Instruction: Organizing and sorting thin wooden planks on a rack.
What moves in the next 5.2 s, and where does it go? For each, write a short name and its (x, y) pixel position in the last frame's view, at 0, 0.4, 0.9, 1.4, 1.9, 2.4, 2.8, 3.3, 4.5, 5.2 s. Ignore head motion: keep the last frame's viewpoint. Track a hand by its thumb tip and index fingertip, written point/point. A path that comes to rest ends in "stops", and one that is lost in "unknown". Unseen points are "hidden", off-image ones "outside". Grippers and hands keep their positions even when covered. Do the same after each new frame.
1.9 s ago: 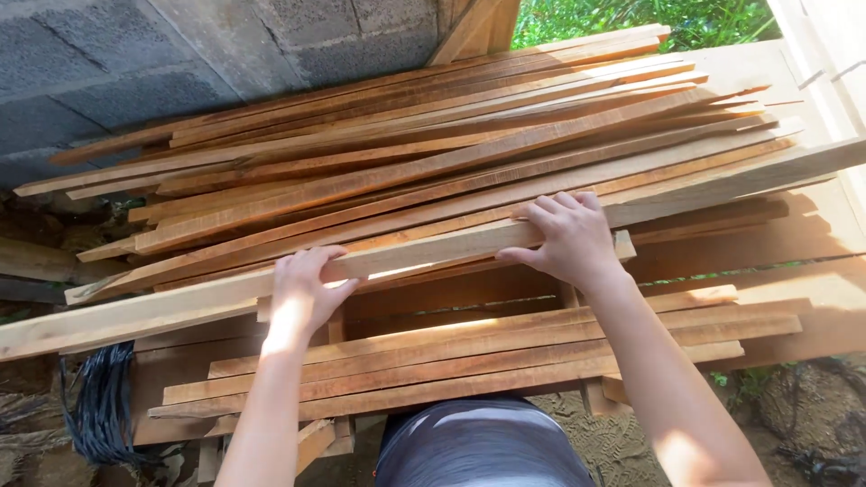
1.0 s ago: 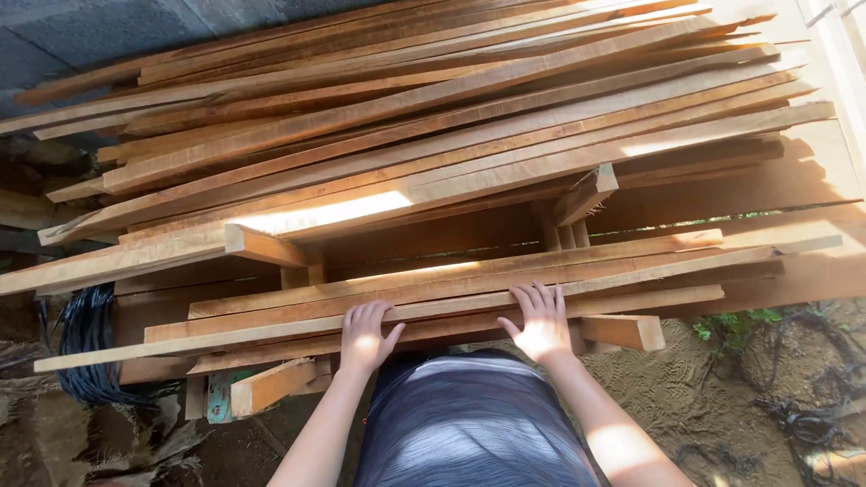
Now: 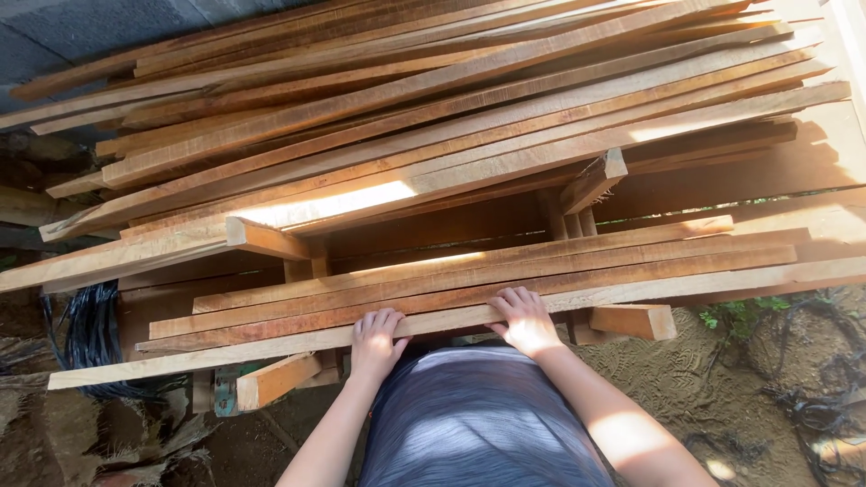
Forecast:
long pale wooden plank: (449, 319) (443, 314) (443, 312) (441, 312) (443, 311) (448, 311) (450, 308) (448, 306) (437, 251) (442, 233)
left hand: (407, 340)/(402, 317) (430, 335)/(429, 307) (434, 329)/(433, 309) (438, 330)/(440, 310) (439, 327)/(441, 306) (440, 327)/(442, 307) (439, 324)/(439, 302) (434, 316)/(434, 301) (418, 273)/(419, 249) (390, 194)/(380, 189)
right hand: (490, 326)/(491, 303) (454, 307)/(461, 273) (428, 286)/(457, 255) (428, 289)/(455, 267) (420, 283)/(453, 260) (439, 278)/(449, 247) (466, 324)/(469, 298) (463, 319)/(468, 298) (460, 262)/(457, 237) (440, 184)/(450, 150)

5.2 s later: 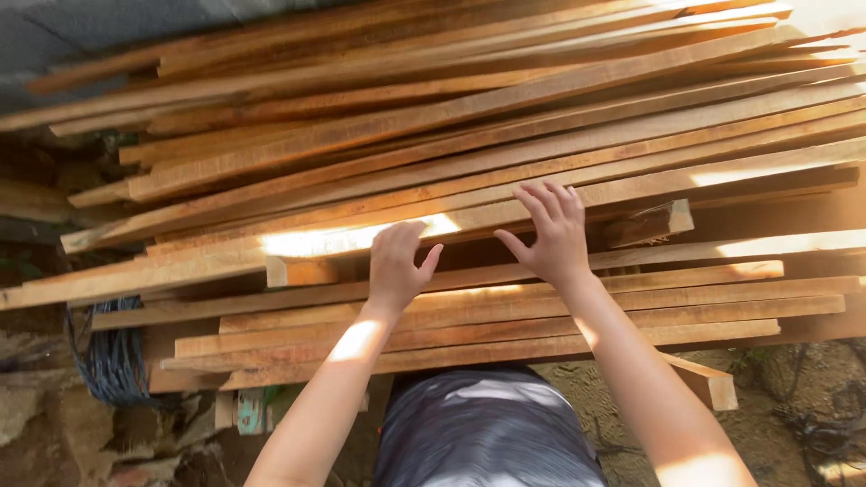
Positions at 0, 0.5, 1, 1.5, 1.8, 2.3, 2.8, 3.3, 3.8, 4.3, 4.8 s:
long tan plank with a dark knot at one end: (457, 221) (477, 201) (497, 279) (481, 343) (480, 344) (477, 343) (475, 343) stops
left hand: (443, 245)/(432, 239) (413, 224)/(407, 203) (435, 300)/(430, 271) (458, 367)/(456, 339) (448, 366)/(449, 341) stops
right hand: (493, 233)/(508, 199) (536, 213)/(543, 182) (573, 289)/(580, 268) (522, 358)/(529, 329) (519, 361)/(523, 336) (504, 361)/(509, 336) (501, 360)/(507, 338) (498, 363)/(501, 340) stops

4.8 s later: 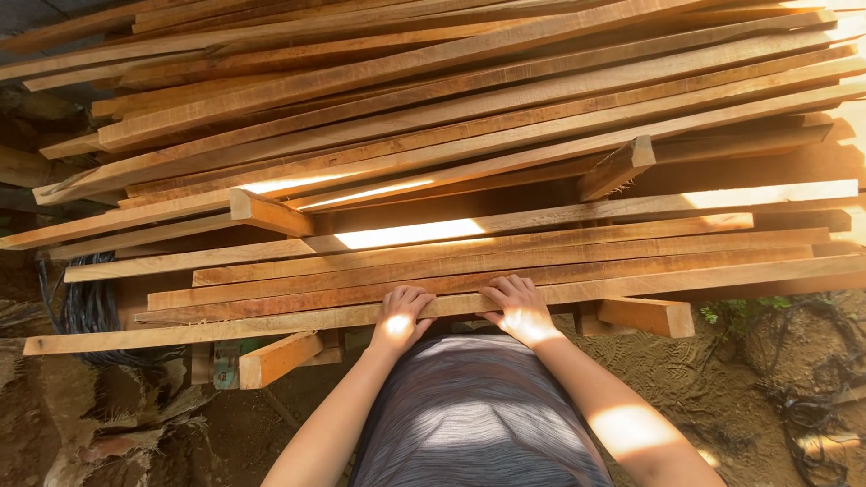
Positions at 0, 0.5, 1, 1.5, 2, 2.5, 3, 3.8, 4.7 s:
long golden plank with a tapered end: (437, 154) (437, 154) (437, 154) (437, 154) (430, 149) (436, 136) (442, 174) (464, 284) (461, 289)
left hand: (431, 322)/(431, 300) (432, 322)/(434, 298) (433, 323)/(435, 299) (439, 319)/(431, 304) (396, 184)/(387, 158) (383, 173)/(379, 157) (395, 208)/(389, 190) (435, 302)/(424, 282) (444, 309)/(435, 285)
right hand: (483, 315)/(484, 293) (481, 314)/(483, 291) (462, 276)/(476, 238) (456, 274)/(473, 239) (475, 168)/(486, 137) (493, 145)/(499, 121) (488, 189)/(508, 167) (498, 296)/(511, 273) (483, 293)/(492, 276)

